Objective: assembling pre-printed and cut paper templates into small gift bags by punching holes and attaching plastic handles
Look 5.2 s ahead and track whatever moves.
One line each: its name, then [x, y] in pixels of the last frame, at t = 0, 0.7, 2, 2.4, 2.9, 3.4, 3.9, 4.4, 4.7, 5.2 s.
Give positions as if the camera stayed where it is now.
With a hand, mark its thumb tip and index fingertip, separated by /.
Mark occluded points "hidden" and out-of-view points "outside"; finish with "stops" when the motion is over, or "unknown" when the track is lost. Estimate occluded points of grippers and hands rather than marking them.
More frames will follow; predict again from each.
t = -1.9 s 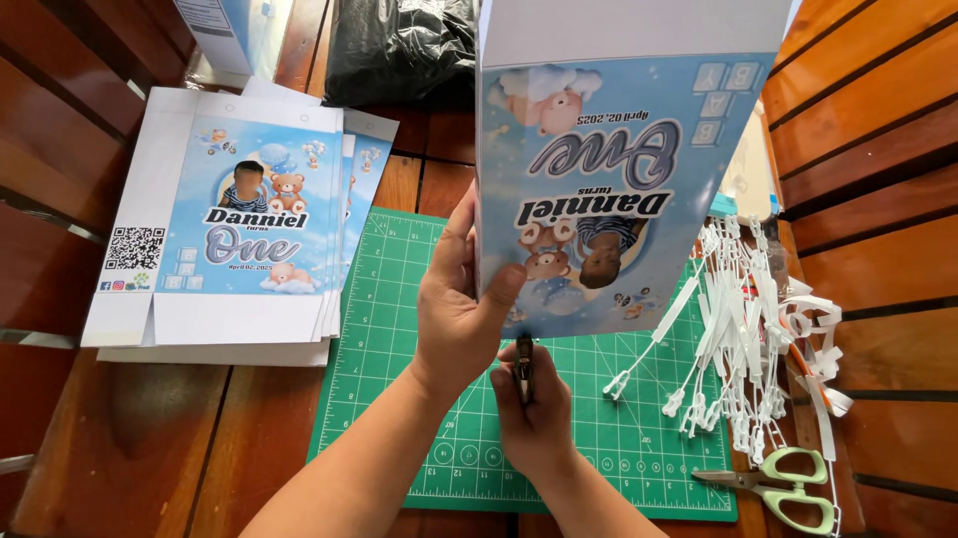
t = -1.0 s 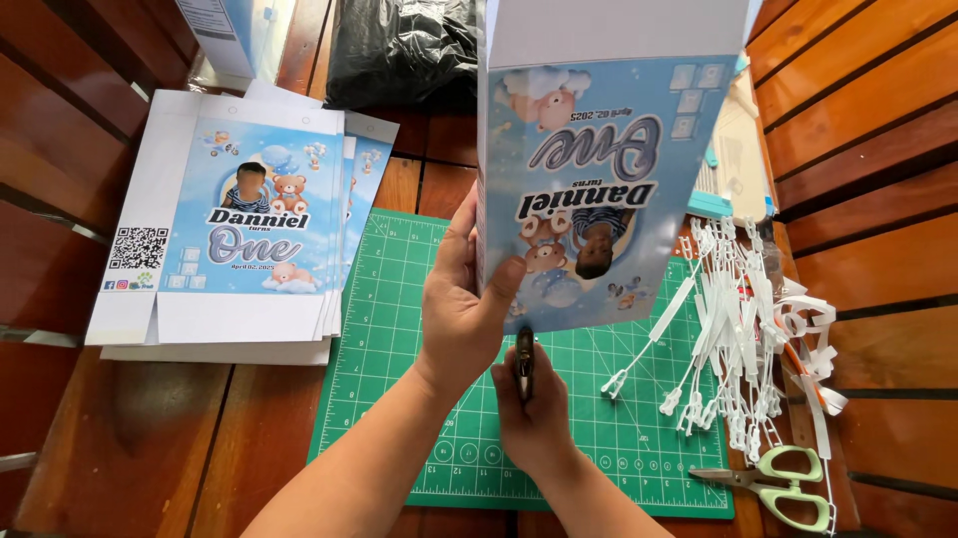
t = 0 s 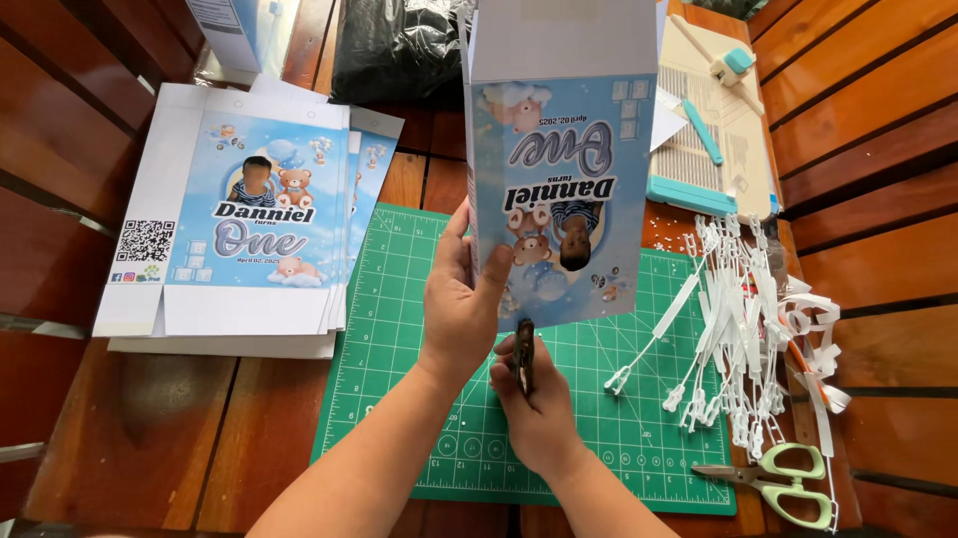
blue printed paper gift bag: [561, 164] [575, 171] [567, 182] [579, 183] [592, 188] [597, 186] [599, 188] [570, 180] [512, 165] [513, 211]
metal hole punch pliers: [524, 356] [527, 366] [526, 383] [530, 388] [534, 390] [532, 389] [533, 391] [531, 375] [514, 372] [614, 325]
left hand: [504, 252]/[474, 198] [505, 267]/[476, 207] [493, 290]/[473, 228] [498, 301]/[477, 229] [504, 313]/[479, 236] [507, 315]/[483, 236] [504, 316]/[482, 235] [503, 291]/[477, 227] [475, 246]/[453, 212] [451, 249]/[477, 254]
right hand: [498, 366]/[497, 357] [503, 372]/[502, 356] [505, 391]/[499, 382] [508, 391]/[502, 381] [507, 393]/[502, 384] [511, 394]/[510, 388] [507, 394]/[516, 401] [505, 385]/[517, 395] [494, 414]/[487, 380] [575, 322]/[587, 317]

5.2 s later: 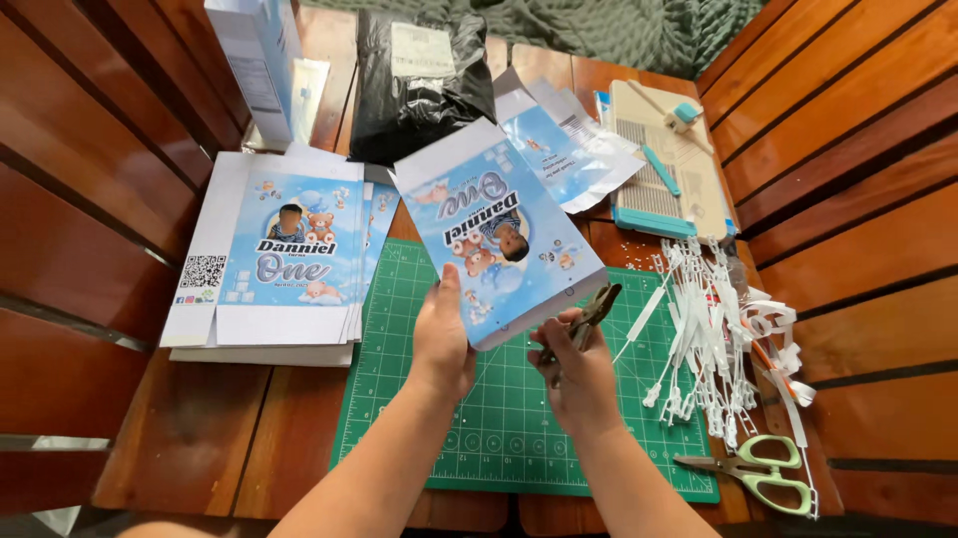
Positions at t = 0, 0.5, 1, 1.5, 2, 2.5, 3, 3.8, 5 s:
blue printed paper gift bag: [494, 232] [492, 252] [465, 279] [456, 293] [472, 275] [408, 246] [405, 235] stops
metal hole punch pliers: [584, 323] [609, 300] [498, 365] [588, 355] [559, 388] [505, 352] [501, 342] stops
left hand: [446, 261]/[468, 269] [455, 315]/[435, 295] [494, 336]/[502, 350] [487, 325]/[488, 338] [502, 336]/[496, 324] [470, 297]/[448, 290] [474, 302]/[448, 296] stops
right hand: [551, 322]/[562, 319] [554, 306]/[579, 301] [500, 347]/[498, 339] [537, 365]/[556, 334] [549, 409]/[542, 360] [491, 371]/[484, 371] [488, 361]/[483, 365] [489, 359]/[485, 370] [491, 356]/[491, 373]

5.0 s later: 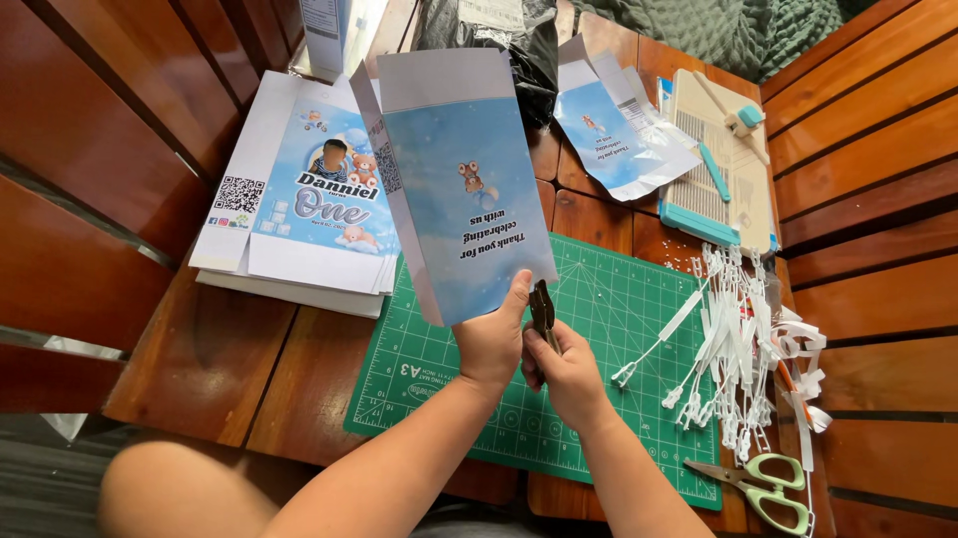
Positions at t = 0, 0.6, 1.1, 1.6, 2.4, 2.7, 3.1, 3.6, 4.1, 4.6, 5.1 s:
left hand: [530, 274]/[498, 260] [532, 276]/[498, 258] [532, 270]/[500, 262] [531, 274]/[500, 264] [540, 278]/[515, 277] [539, 267]/[535, 298] [538, 268]/[535, 299] [537, 271]/[534, 300] [541, 276]/[534, 301] [546, 287]/[516, 270] [541, 286]/[511, 268]
right hand: [528, 331]/[525, 348] [528, 335]/[528, 347] [529, 339]/[519, 331] [530, 334]/[518, 329] [537, 329]/[533, 343] [539, 328]/[532, 343] [540, 328]/[530, 342] [540, 328]/[530, 341] [540, 326]/[531, 345] [539, 325]/[535, 351] [533, 329]/[536, 353]

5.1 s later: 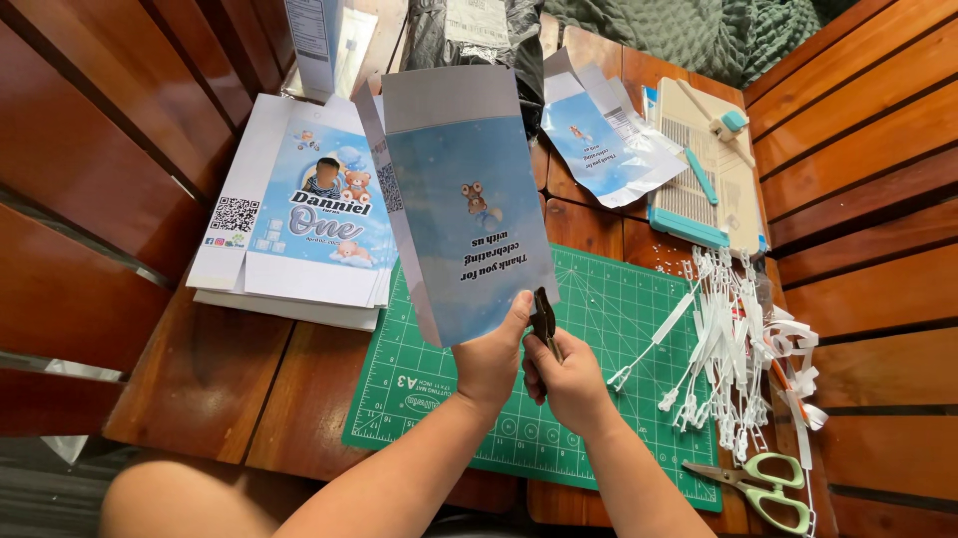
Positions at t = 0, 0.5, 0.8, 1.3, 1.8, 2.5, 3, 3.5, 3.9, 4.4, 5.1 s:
blue printed paper gift bag: [460, 206] [447, 209] [466, 225] [515, 255] [481, 218] [472, 185] stops
metal hole punch pliers: [545, 323] [536, 344] [594, 302] [611, 295] [604, 307] [520, 332] stops
left hand: [530, 294]/[501, 278] [497, 278]/[472, 263] [513, 280]/[488, 269] [443, 279]/[428, 318] [483, 261]/[456, 258] [496, 247]/[455, 236] [499, 252]/[452, 234] [501, 252]/[454, 231] stops
right hand: [526, 337]/[529, 361] [519, 376]/[519, 368] [575, 298]/[575, 306] [585, 303]/[583, 303] [591, 320]/[581, 293] [510, 347]/[500, 349] [513, 345]/[502, 353] [514, 344]/[505, 358] [515, 346]/[503, 354] [518, 347]/[503, 348] [518, 346]/[508, 357]

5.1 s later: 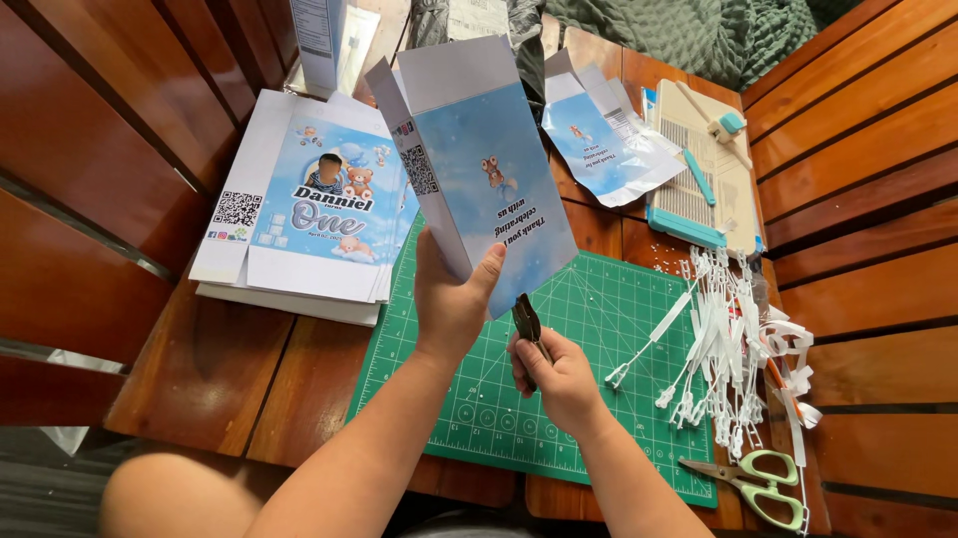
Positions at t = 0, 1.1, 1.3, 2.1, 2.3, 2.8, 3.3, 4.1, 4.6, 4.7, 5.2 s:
blue printed paper gift bag: [474, 175] [474, 177] [475, 177] [480, 178] [481, 179] [481, 179] [487, 174] [500, 177] [501, 185] stops
left hand: [505, 248]/[455, 222] [503, 247]/[456, 225] [504, 248]/[457, 224] [508, 249]/[459, 222] [506, 250]/[460, 222] [503, 244]/[464, 223] [498, 243]/[468, 226] [515, 256]/[478, 218] stops

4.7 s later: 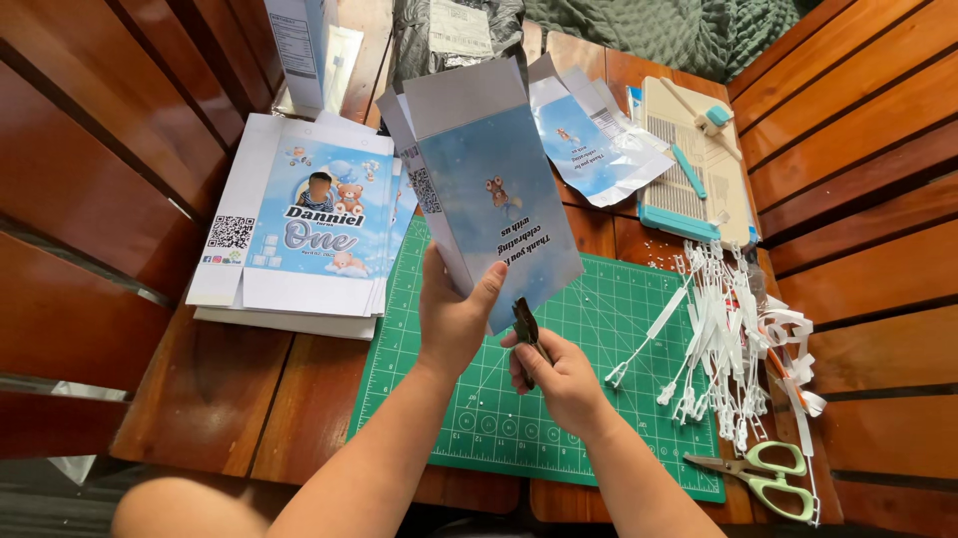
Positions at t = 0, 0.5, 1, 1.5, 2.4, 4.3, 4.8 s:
blue printed paper gift bag: [484, 194] [484, 194] [484, 191] [484, 191] [471, 193] [515, 265] [513, 262]
metal hole punch pliers: [527, 330] [527, 330] [527, 329] [529, 328] [526, 381] [629, 276] [629, 276]
left hand: [507, 262]/[464, 233] [508, 264]/[464, 231] [506, 262]/[461, 226] [507, 262]/[463, 226] [463, 244]/[446, 223] [471, 293]/[446, 258] [470, 290]/[444, 254]
right hand: [518, 345]/[505, 347] [519, 345]/[504, 347] [520, 343]/[503, 346] [520, 343]/[510, 357] [526, 408]/[507, 394] unknown

